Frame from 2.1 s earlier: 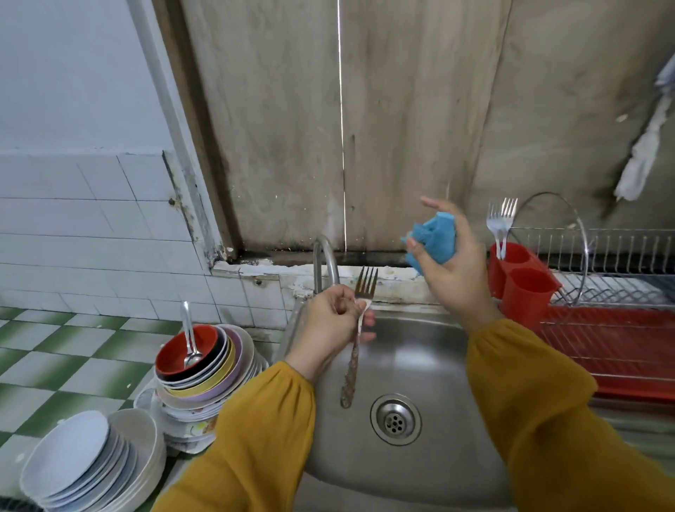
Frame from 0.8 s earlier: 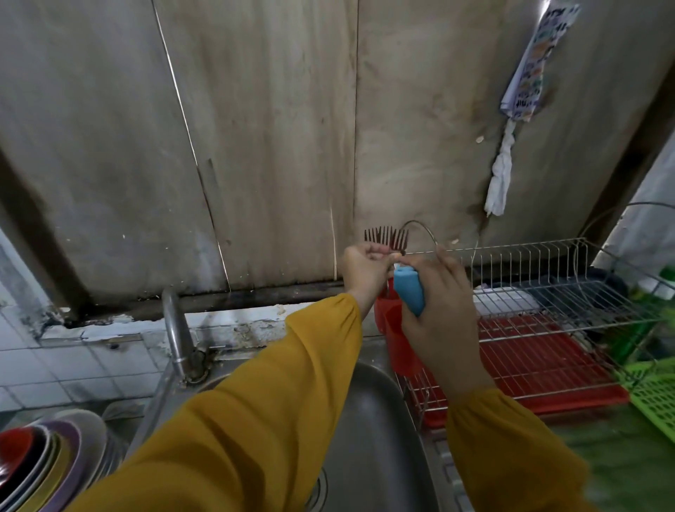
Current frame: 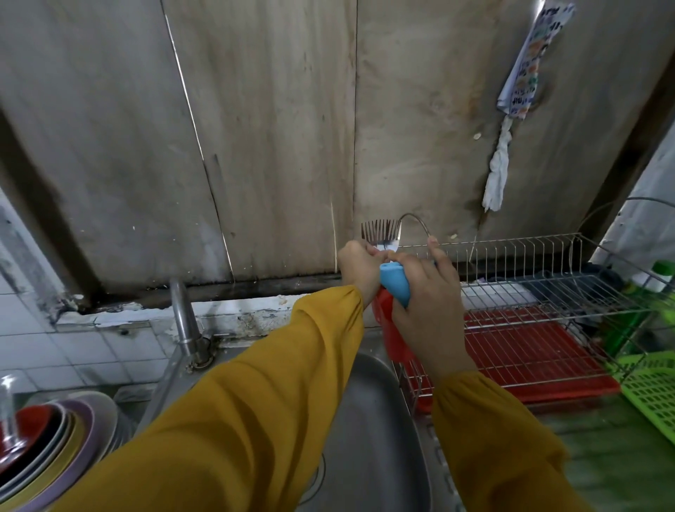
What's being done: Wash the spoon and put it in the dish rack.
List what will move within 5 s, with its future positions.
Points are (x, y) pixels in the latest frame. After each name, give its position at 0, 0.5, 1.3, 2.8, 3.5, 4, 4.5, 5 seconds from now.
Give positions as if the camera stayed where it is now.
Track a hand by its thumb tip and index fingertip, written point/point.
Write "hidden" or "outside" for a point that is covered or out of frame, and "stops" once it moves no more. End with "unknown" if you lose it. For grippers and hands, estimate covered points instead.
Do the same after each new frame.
blue cloth: (394, 282) (328, 328) (22, 450) (89, 446) (286, 421) (266, 442) (254, 414) (225, 408)
metal fork: (377, 260) (367, 271) hidden hidden hidden hidden hidden hidden
metal fork: outside outside outside (9, 409) (221, 457) (252, 440) (220, 447) (152, 499)
left hand: (377, 259)/(379, 262) (311, 337)/(304, 342) (15, 448)/(13, 445) (39, 418)/(26, 433) (200, 463)/(192, 489) (236, 465)/(236, 506) (197, 470)/outside (139, 503)/outside
right hand: (388, 295)/(397, 262) (321, 336)/(316, 298) (16, 467)/outside (71, 430)/(87, 396) (266, 409)/(270, 400) (249, 432)/(281, 392) (229, 404)/(250, 386) (201, 395)/(208, 350)

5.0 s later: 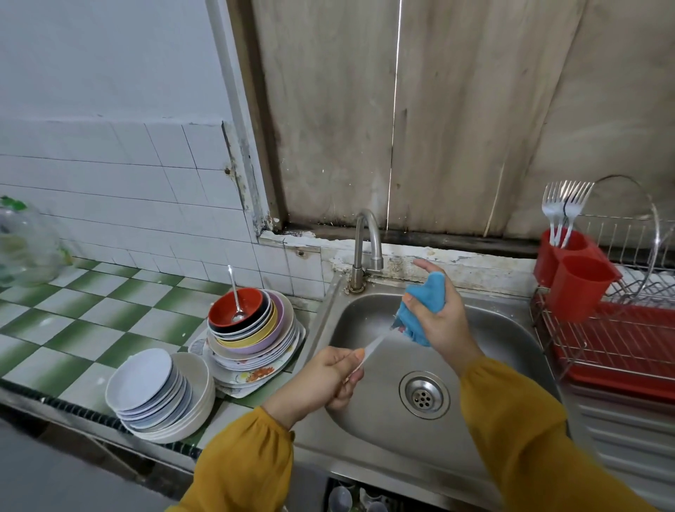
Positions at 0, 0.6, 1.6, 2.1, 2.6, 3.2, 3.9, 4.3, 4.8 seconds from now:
blue cloth: (422, 306) (418, 301) (394, 333) (399, 326) (400, 334) (462, 352) outside outside (674, 269)
metal fork: (371, 348) (388, 326) (387, 311) (391, 327) (365, 307) (349, 250) (567, 194) (582, 241) (566, 255)
left hand: (362, 348)/(352, 380) (403, 317)/(403, 331) (376, 284)/(378, 289) (377, 295)/(376, 300) (340, 280)/(341, 284) (326, 228)/(324, 231) (537, 175)/(543, 176) (572, 208)/(576, 206) (569, 235)/(559, 229)
right hand: (403, 293)/(414, 261) (401, 297)/(402, 262) (374, 329)/(380, 296) (374, 326)/(391, 277) (376, 333)/(396, 279) (439, 339)/(459, 310) (653, 254)/(672, 230) (648, 266)/(659, 249) (643, 264)/(659, 254)

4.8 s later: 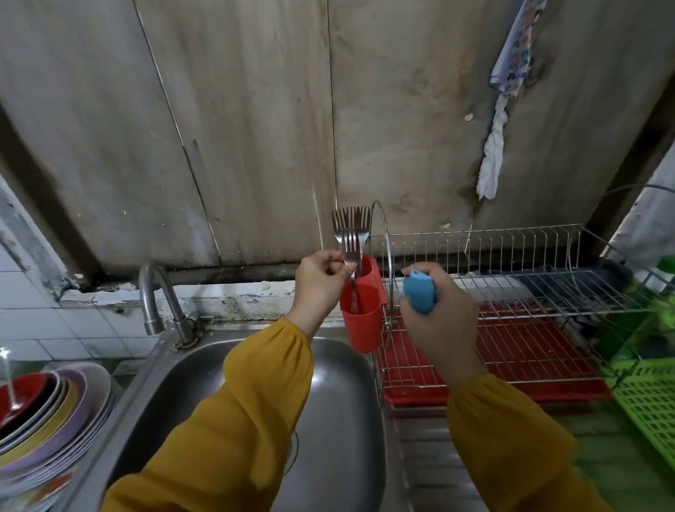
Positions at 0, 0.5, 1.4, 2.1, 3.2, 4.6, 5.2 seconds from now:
blue cloth: (419, 291) (390, 305) (62, 432) (75, 441) (193, 426) (149, 435) (164, 392)
metal spoon: (10, 384) (10, 384) (10, 374) (30, 362) (182, 384) (150, 344) (201, 363)
left hand: (349, 263)/(343, 257) (313, 277)/(314, 267) (10, 396)/(10, 401) outside (176, 408)/(180, 422) (125, 378)/(121, 375) (150, 397)/(144, 414)
right hand: (397, 290)/(405, 278) (365, 293)/(376, 276) (51, 448)/(43, 420) (62, 456)/(60, 427) (170, 434)/(172, 427) (112, 415)/(134, 413) (117, 403)/(172, 350)

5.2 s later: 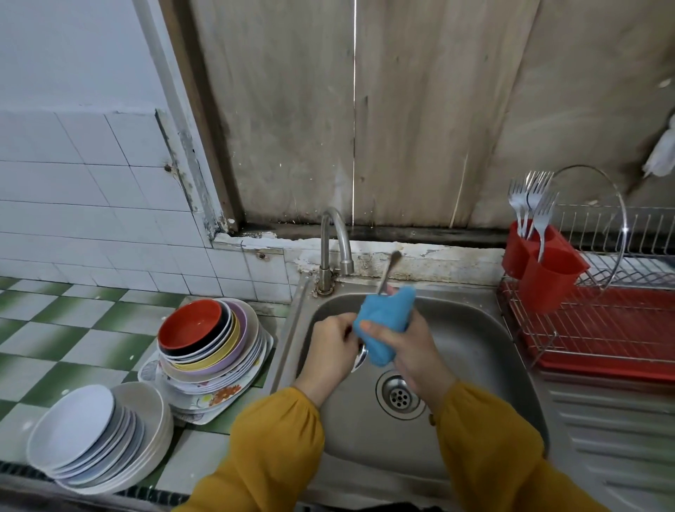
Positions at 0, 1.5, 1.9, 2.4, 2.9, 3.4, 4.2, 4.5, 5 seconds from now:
blue cloth: (384, 322) (418, 313) (402, 356) (424, 328) (424, 291) (411, 284) (655, 231) (661, 240) (641, 240)
metal spoon: (377, 306) (369, 338) (354, 316) (347, 317) (378, 342) (366, 335) (494, 171) (552, 194) (554, 241)
left hand: (356, 326)/(367, 338) (357, 348)/(352, 365) (343, 297)/(334, 292) (345, 303)/(364, 319) (383, 316)/(388, 353) (378, 306)/(383, 341) (485, 145)/(494, 144) (542, 166)/(556, 163) (559, 229)/(550, 227)
right hand: (356, 324)/(377, 289) (393, 311)/(393, 281) (381, 365)/(366, 315) (407, 314)/(421, 278) (409, 268)/(436, 248) (393, 265)/(404, 244) (638, 217)/(660, 203) (639, 224)/(662, 214) (607, 232)/(632, 214)

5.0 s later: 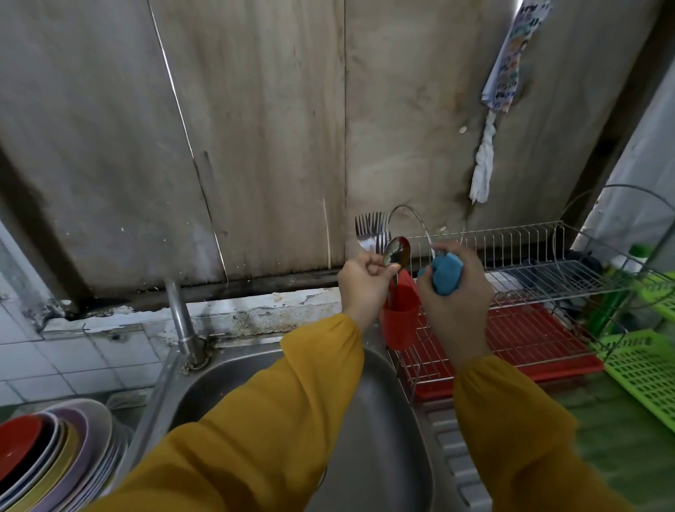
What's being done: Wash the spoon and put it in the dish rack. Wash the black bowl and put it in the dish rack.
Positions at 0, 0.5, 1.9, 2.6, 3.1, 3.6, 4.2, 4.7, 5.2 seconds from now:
blue cloth: (445, 273) (434, 277) (80, 472) (93, 487) (99, 478) (79, 413) outside (138, 356) (117, 424)
metal spoon: (393, 278) (393, 276) hidden hidden hidden hidden hidden (374, 281) (374, 281)
black bowl with red interior: (19, 450) (19, 450) (10, 456) (24, 450) (19, 447) (25, 435) (69, 398) (136, 382) (170, 361)
left hand: (396, 265)/(386, 265) (388, 275)/(377, 276) (31, 464)/(30, 472) (13, 452)/(13, 445) outside outside outside (31, 425)/(57, 381) (88, 408)/(127, 375)
right hand: (420, 268)/(433, 250) (414, 275)/(429, 255) (71, 485)/(49, 458) (84, 503)/(73, 475) (75, 501)/(98, 446) (68, 402)/(93, 367) outside (125, 355)/(129, 307) (112, 427)/(96, 368)

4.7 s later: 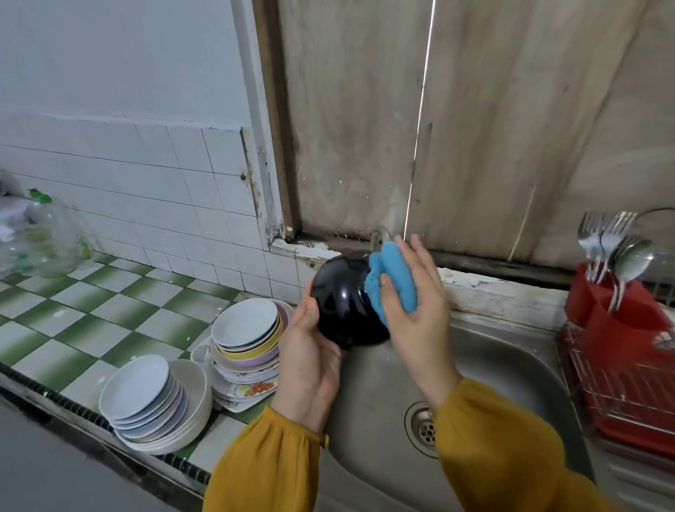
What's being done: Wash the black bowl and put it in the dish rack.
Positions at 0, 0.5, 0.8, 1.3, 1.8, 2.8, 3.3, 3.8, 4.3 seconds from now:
blue cloth: (391, 279) (405, 319) (464, 293) (432, 262) (452, 288) (364, 325) (373, 338) (372, 295) (372, 324)
black bowl with red interior: (351, 301) (383, 295) (389, 296) (389, 324) (395, 313) (372, 323) (361, 311) (372, 322) (368, 327)
left hand: (316, 301)/(324, 279) (346, 304)/(375, 291) (351, 303)/(368, 284) (345, 285)/(356, 270) (341, 290)/(353, 270) (404, 390)/(365, 265) (385, 373)/(351, 253) (389, 376)/(355, 263) (400, 388)/(361, 270)
right hand: (384, 275)/(393, 241) (392, 320)/(408, 273) (465, 280)/(458, 264) (419, 260)/(421, 232) (458, 273)/(424, 263) (350, 324)/(339, 306) (369, 331)/(349, 324) (368, 308)/(362, 319) (362, 301)/(351, 290)

